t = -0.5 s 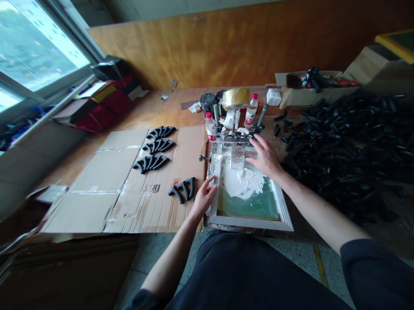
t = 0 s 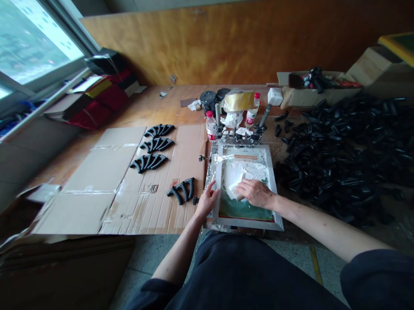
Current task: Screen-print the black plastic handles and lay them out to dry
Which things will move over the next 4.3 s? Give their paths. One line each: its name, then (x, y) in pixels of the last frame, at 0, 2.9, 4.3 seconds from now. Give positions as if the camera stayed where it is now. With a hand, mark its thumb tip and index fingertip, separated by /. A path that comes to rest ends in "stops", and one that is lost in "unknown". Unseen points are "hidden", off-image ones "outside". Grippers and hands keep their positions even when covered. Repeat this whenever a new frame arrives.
aluminium screen-printing frame: (245, 185) (254, 187) (250, 189)
clear plastic squeegee: (237, 189) (239, 155) (239, 155)
left hand: (218, 190)/(215, 182) (211, 178)/(217, 176) (214, 183)/(214, 177)
right hand: (243, 190)/(241, 193) (275, 165)/(269, 162) (246, 152)/(244, 139)

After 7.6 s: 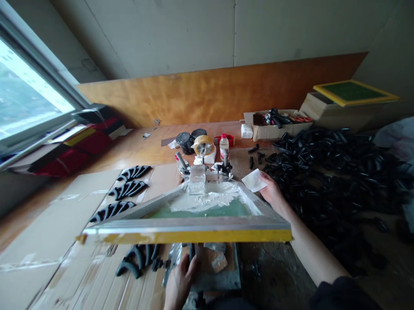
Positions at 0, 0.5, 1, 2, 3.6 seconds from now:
white wiping cloth: (254, 180) (216, 232) (191, 268) (205, 269) hidden
black plastic handle: (191, 253) (188, 273) (184, 286) (188, 275) (193, 265)
left hand: (194, 258)/(193, 271) (190, 286)/(185, 294) (189, 290)/(185, 291) (189, 288)/(184, 293) (193, 278)/(193, 279)
right hand: (260, 176)/(260, 174) (217, 233)/(217, 225) (195, 279)/(181, 276) (211, 266)/(202, 264) unknown

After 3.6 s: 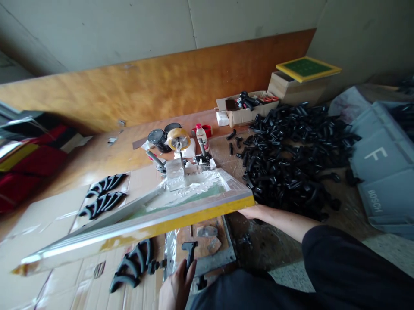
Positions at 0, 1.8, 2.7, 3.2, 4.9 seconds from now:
aluminium screen-printing frame: hidden (123, 302) (170, 252) (147, 277) (234, 152)
clear plastic squeegee: (175, 175) (175, 175) (187, 243) (179, 206) (176, 167)
left hand: (191, 265)/(192, 266) (137, 246)/(156, 234) (172, 242)/(173, 231) (161, 247)/(165, 231) unknown

